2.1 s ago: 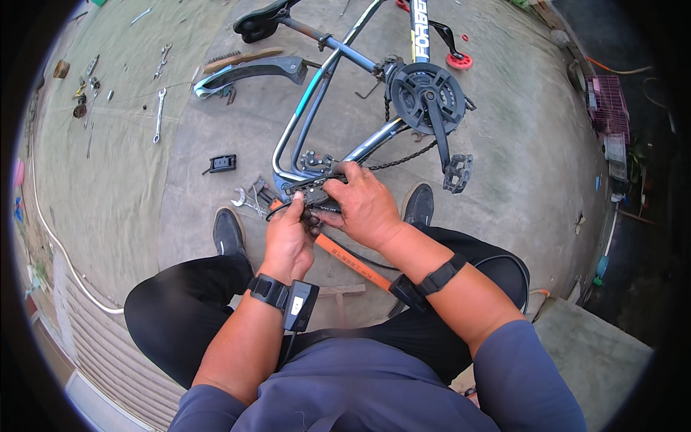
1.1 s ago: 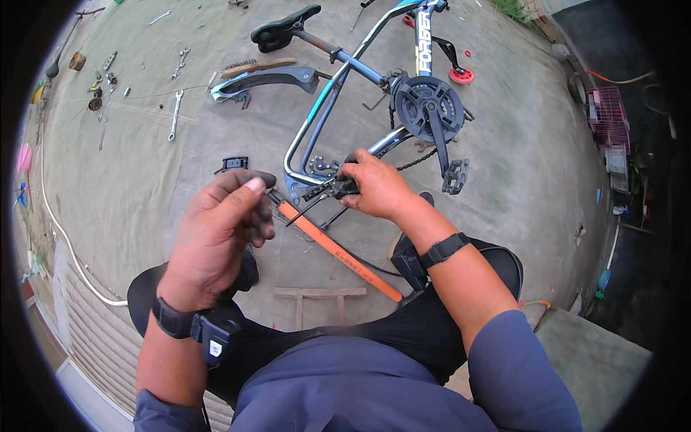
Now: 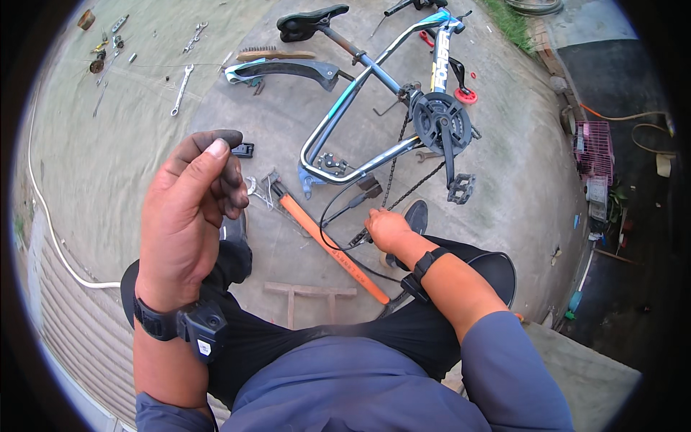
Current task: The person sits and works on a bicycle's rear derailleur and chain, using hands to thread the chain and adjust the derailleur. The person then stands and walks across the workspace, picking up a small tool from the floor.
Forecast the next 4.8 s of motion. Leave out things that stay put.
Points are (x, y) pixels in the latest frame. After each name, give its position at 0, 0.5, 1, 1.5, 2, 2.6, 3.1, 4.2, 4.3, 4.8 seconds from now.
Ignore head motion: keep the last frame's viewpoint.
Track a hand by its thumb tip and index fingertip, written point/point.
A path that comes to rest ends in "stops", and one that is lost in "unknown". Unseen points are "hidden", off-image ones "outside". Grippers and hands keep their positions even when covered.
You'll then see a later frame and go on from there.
black rear derailleur: (366, 233) (364, 214) (371, 213) (371, 213) (371, 213) hidden hidden hidden hidden hidden
left hand: (214, 143)/(235, 138) (227, 138)/(245, 136) (248, 141)/(262, 138) (292, 143)/(295, 151) (117, 188)/(133, 198) unknown
right hand: (377, 232)/(373, 231) (375, 226)/(374, 224) (419, 241)/(415, 207) (371, 234)/(366, 213) (419, 177)/(423, 155) outside unknown

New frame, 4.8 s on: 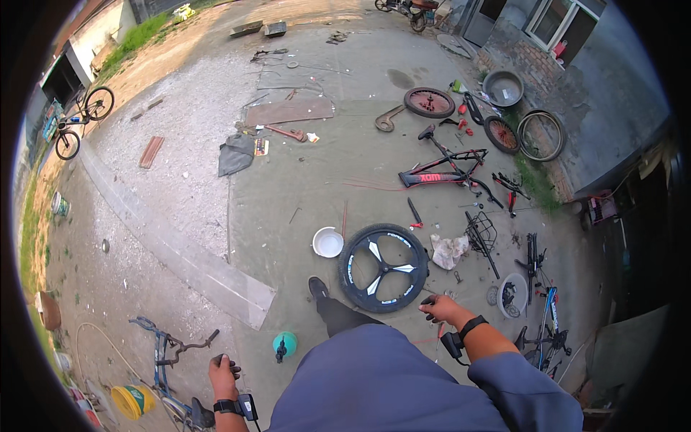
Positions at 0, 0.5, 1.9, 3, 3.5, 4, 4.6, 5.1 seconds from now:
oil spray bottle with black and yellow pump: hidden hidden (449, 90) (449, 90) (449, 90) (448, 95) (460, 52) (466, 6)
left hand: (225, 358)/(226, 357) (202, 265)/(204, 270) (327, 36)/(324, 40) (391, 22)/(388, 24) (393, 31)/(390, 32) (391, 36)/(388, 36) (405, 31)/(403, 32) (444, 3)/(444, 4)
right hand: (419, 307)/(423, 305) (362, 199)/(369, 204) (406, 83)/(407, 90) (446, 58)/(446, 63) (452, 82)/(456, 87) (449, 97)/(453, 99) (465, 52)/(465, 56) (471, 3)/(474, 4)

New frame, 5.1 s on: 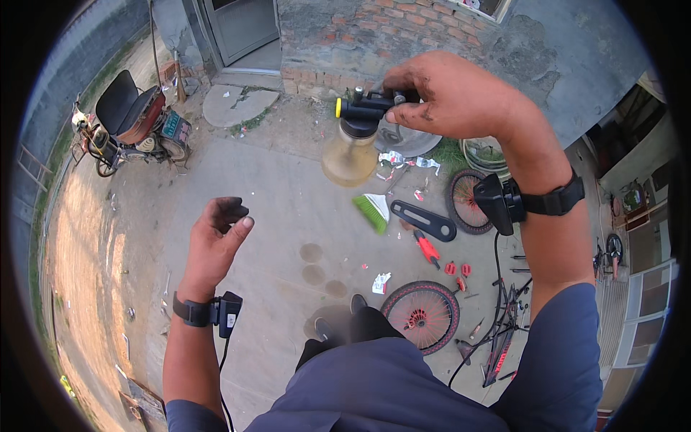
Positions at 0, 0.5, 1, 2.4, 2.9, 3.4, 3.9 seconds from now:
oil spray bottle with black and yellow pump: (354, 143) (403, 163) (412, 352) outside outside outside outside
left hand: (249, 224)/(240, 208) (456, 238)/(436, 81) (419, 384)/(443, 351) outside outside outside outside
right hand: (396, 119)/(394, 101) (618, 184)/(579, 129) (481, 375)/(496, 353) outside outside outside outside

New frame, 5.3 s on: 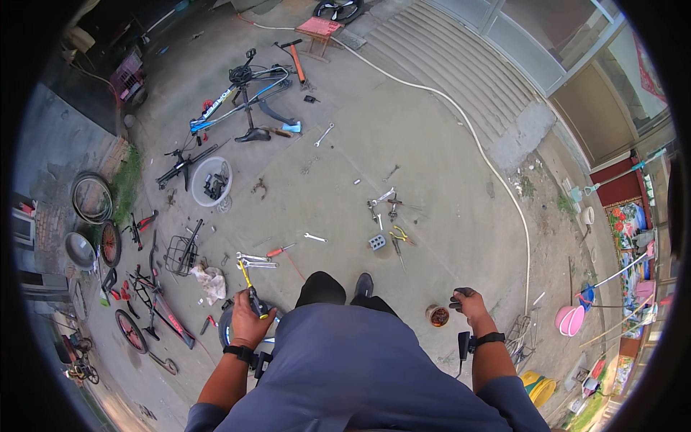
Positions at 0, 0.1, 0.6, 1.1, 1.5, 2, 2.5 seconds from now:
oil spray bottle with black and yellow pump: (258, 307) (261, 290) (270, 149) (285, 82) (283, 59) (271, 43) (283, 28)
left hand: (274, 312)/(250, 293) (276, 295)/(251, 275) (284, 153)/(264, 140) (297, 82)/(274, 78) (294, 57)/(273, 60) (279, 40)/(261, 46) (287, 26)/(272, 33)
right hand: (454, 293)/(453, 292) (458, 259)/(457, 258) (453, 161)/(454, 166) (424, 59)/(424, 63) (371, 17)/(372, 21) (332, 10)/(333, 12) (293, 2)/(293, 5)

